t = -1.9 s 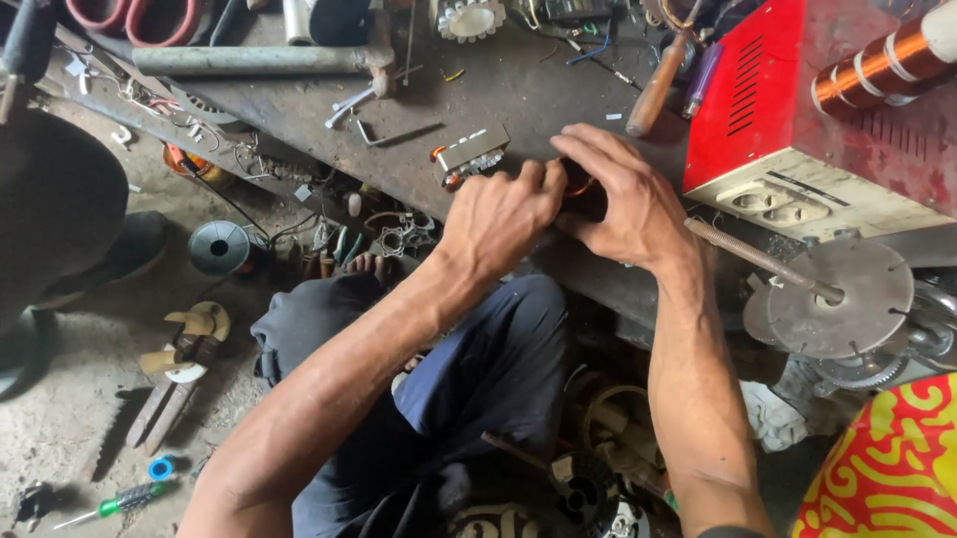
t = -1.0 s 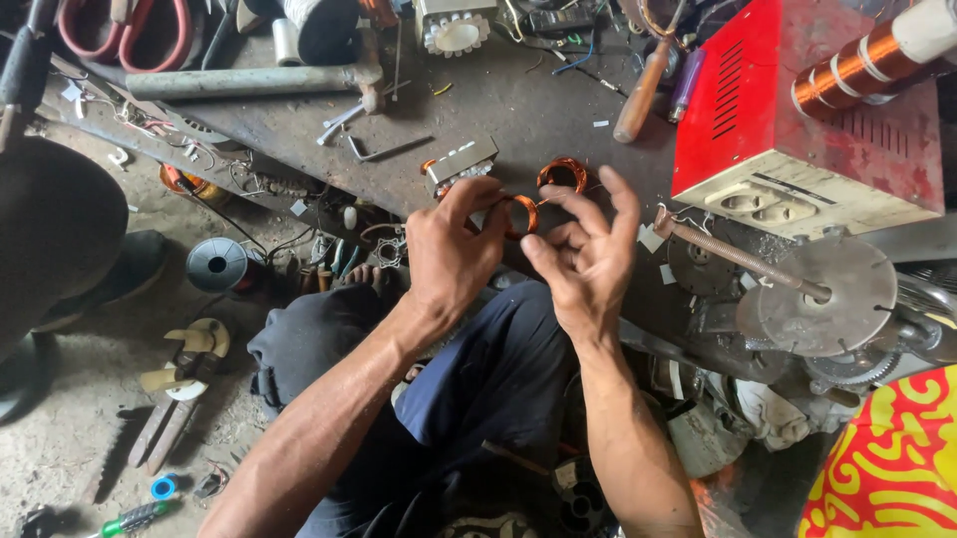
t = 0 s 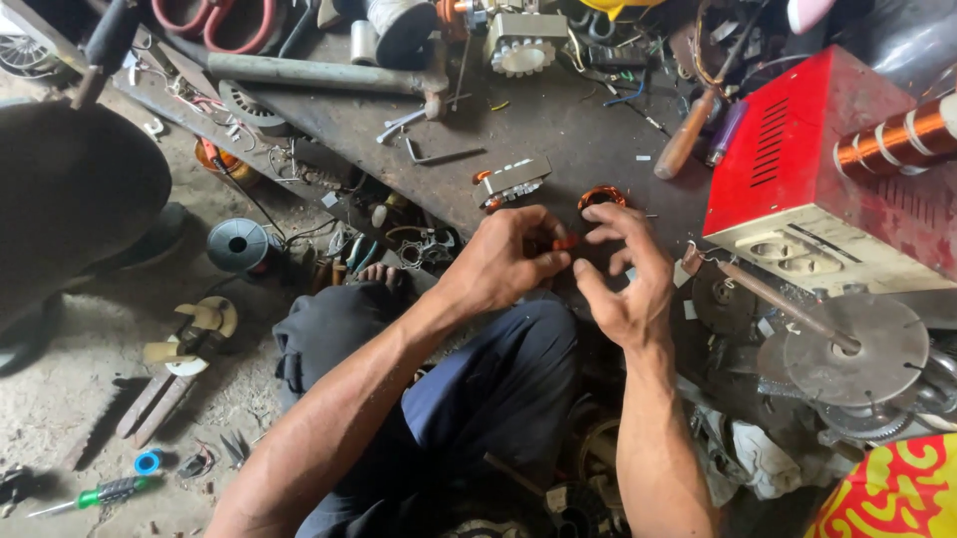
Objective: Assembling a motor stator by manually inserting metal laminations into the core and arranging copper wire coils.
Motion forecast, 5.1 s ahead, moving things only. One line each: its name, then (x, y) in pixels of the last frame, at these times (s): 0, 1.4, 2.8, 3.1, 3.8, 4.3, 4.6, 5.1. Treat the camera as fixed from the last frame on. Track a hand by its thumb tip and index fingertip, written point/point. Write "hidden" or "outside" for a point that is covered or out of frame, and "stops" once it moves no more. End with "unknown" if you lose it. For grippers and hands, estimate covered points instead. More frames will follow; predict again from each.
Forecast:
small copper wire coil: (559, 242) (578, 213) (578, 210) hidden hidden hidden (587, 256) (569, 245)
left hand: (562, 262)/(564, 250) (563, 219)/(566, 221) (566, 211)/(567, 221) (591, 237)/(593, 237) (567, 251)/(567, 261) (566, 257)/(567, 265) (562, 257)/(565, 262) (557, 251)/(564, 257)
right hand: (578, 260)/(589, 211) (419, 438)/(411, 417) unknown

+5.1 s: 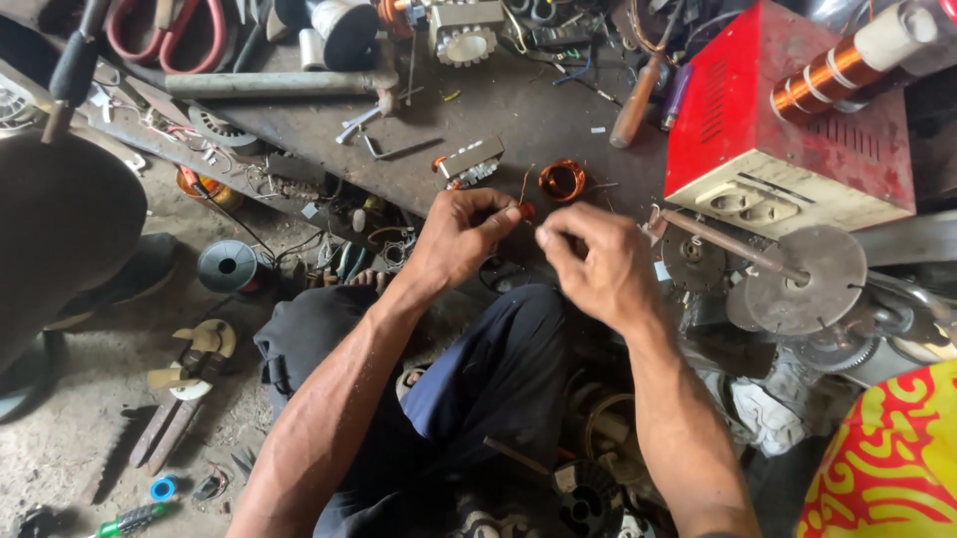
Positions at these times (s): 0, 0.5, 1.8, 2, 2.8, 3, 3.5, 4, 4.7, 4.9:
small copper wire coil: (523, 212) (518, 220) (513, 229) (511, 232) (504, 236) (495, 233) (502, 230) (504, 228) hidden hidden
left hand: (512, 219)/(521, 225) (514, 230)/(503, 213) (506, 233)/(494, 212) (503, 236)/(492, 213) (496, 232)/(489, 215) (482, 235)/(491, 209) (478, 239)/(500, 233) (484, 219)/(499, 237) (476, 185)/(491, 203) (485, 186)/(493, 208)
right hand: (546, 230)/(543, 236) (613, 243)/(610, 259) (516, 240)/(512, 229) (516, 248)/(511, 232) (514, 248)/(515, 244) (508, 248)/(511, 245) (501, 245)/(500, 241) (501, 253)/(504, 245) (505, 231)/(493, 214) (504, 234)/(500, 223)

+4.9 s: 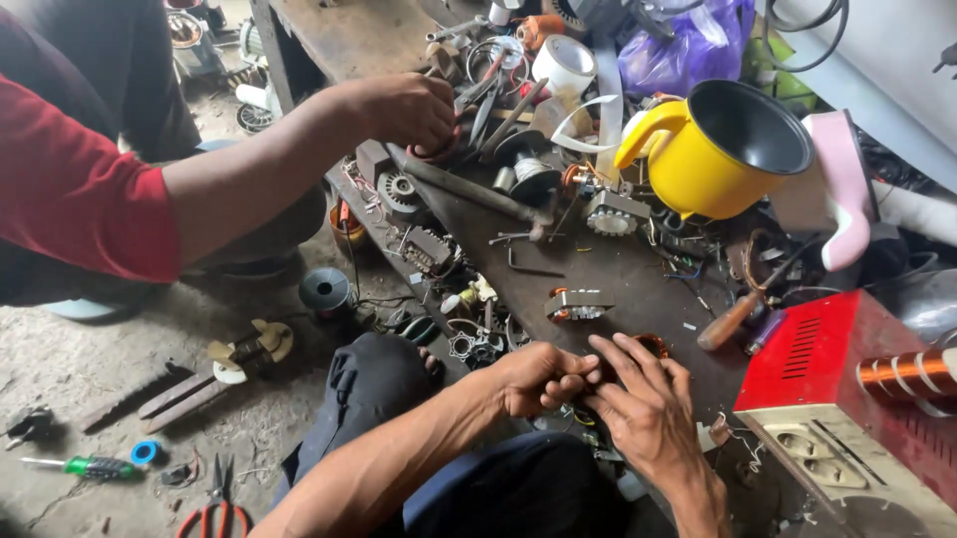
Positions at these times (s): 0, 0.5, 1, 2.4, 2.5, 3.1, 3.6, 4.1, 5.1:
small copper wire coil: hidden hidden (577, 383) (580, 392) (582, 391) (606, 408) (608, 418) (601, 416) (590, 412)
left hand: (591, 356)/(590, 376) (592, 369)/(575, 391) (584, 369)/(567, 388) (572, 394)/(564, 392) (573, 408)/(575, 405) (592, 434)/(597, 412) (599, 430)/(606, 422) (603, 423)/(599, 422) (566, 384)/(588, 408)
right hand: (590, 402)/(590, 391) (585, 410)/(591, 400) (575, 392)/(586, 399) (587, 406)/(591, 409) (590, 407)/(592, 408) (600, 420)/(611, 421) (603, 431)/(614, 434) (607, 427)/(612, 430) (596, 420)/(605, 425)

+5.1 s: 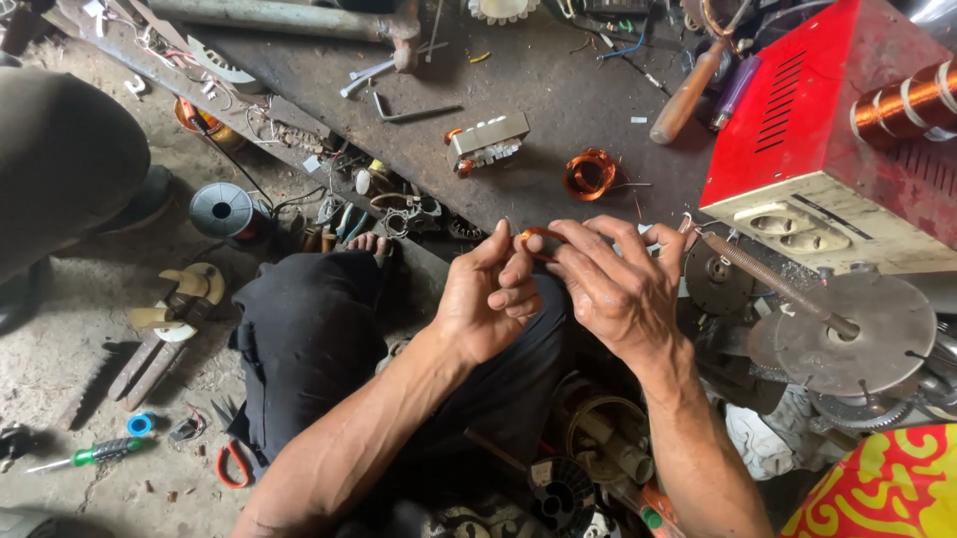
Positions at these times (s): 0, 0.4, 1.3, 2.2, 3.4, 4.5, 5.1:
small copper wire coil: (535, 242) (508, 229) (499, 185) (496, 200) (488, 198) (483, 197) (477, 204)
laminated metal stator core: (487, 142) (487, 142) (487, 142) (503, 167) (498, 169) (498, 163) (494, 173)
left hand: (501, 219)/(533, 237) (476, 205)/(496, 234) (498, 129)/(508, 122) (466, 131)/(499, 120) (471, 168)/(481, 176) (469, 207)/(479, 175) (461, 206)/(470, 174)
right hand: (544, 250)/(555, 252) (505, 240)/(522, 237) (501, 214)/(500, 202) (500, 208)/(511, 214) (493, 200)/(503, 197) (487, 195)/(491, 189) (479, 204)/(492, 198)

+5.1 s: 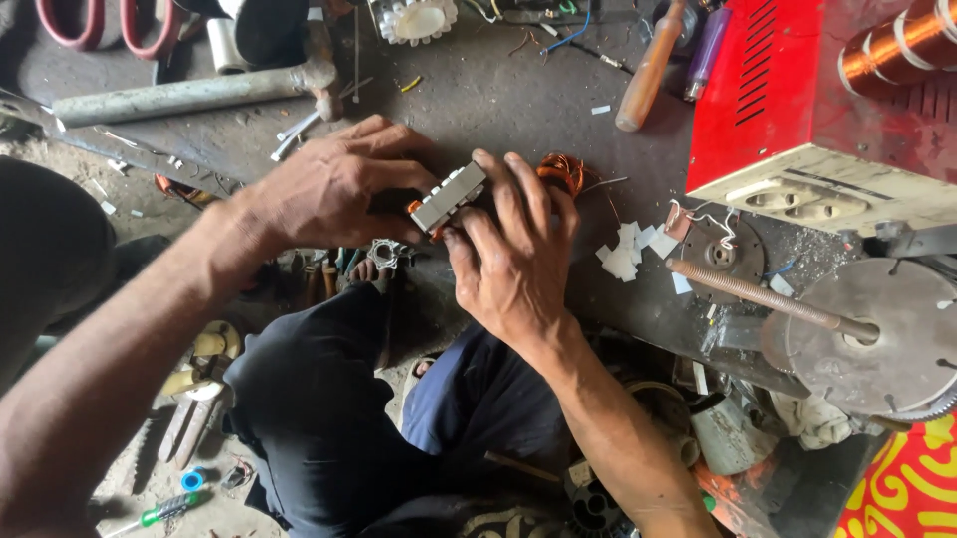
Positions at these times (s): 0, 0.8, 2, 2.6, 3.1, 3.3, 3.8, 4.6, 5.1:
small copper wire coil: (443, 229) (443, 227) (443, 225) (444, 228) (443, 232) (444, 232) (445, 233) (464, 217) (467, 217)
laminated metal stator core: (449, 197) (450, 193) (449, 190) (450, 194) (451, 200) (452, 200) (453, 203) (460, 193) (468, 195)
left hand: (425, 235)/(429, 198) (418, 187)/(438, 192) (414, 193)/(431, 188) (411, 207)/(433, 195) (411, 237)/(434, 201) (392, 195)/(434, 197) (420, 246)/(421, 212) (425, 234)/(439, 195) (404, 232)/(433, 171)
right hand: (446, 228)/(459, 219) (450, 221)/(453, 219) (460, 227)/(463, 227) (457, 229)/(462, 223) (456, 228)/(461, 224) (455, 232)/(459, 224) (456, 241)/(456, 227) (458, 238)/(464, 219) (485, 270)/(492, 252)

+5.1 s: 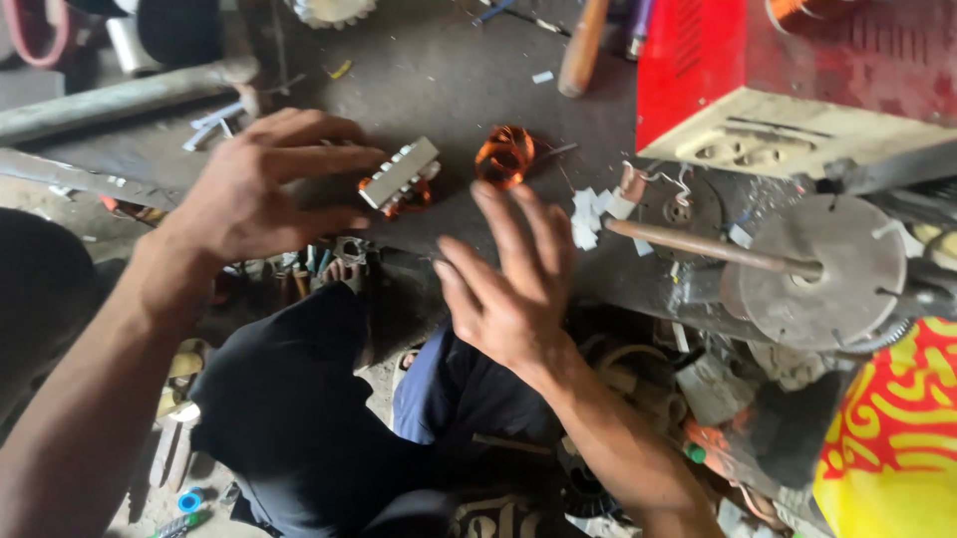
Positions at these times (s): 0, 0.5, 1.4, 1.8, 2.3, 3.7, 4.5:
small white insulation paper piece: hidden hidden (501, 311) (499, 311) (493, 311) (487, 311) (423, 216)
left hand: (360, 228)/(380, 163) (305, 251)/(299, 224) (504, 319)/(504, 329) (508, 330)/(498, 318) (510, 327)/(499, 306) (497, 318)/(489, 304) (385, 221)/(396, 199)
right hand: (447, 257)/(451, 237) (560, 284)/(583, 255) (510, 316)/(510, 307) (504, 316)/(503, 307) (499, 313)/(500, 311) (491, 301)/(485, 305) (441, 225)/(437, 221)

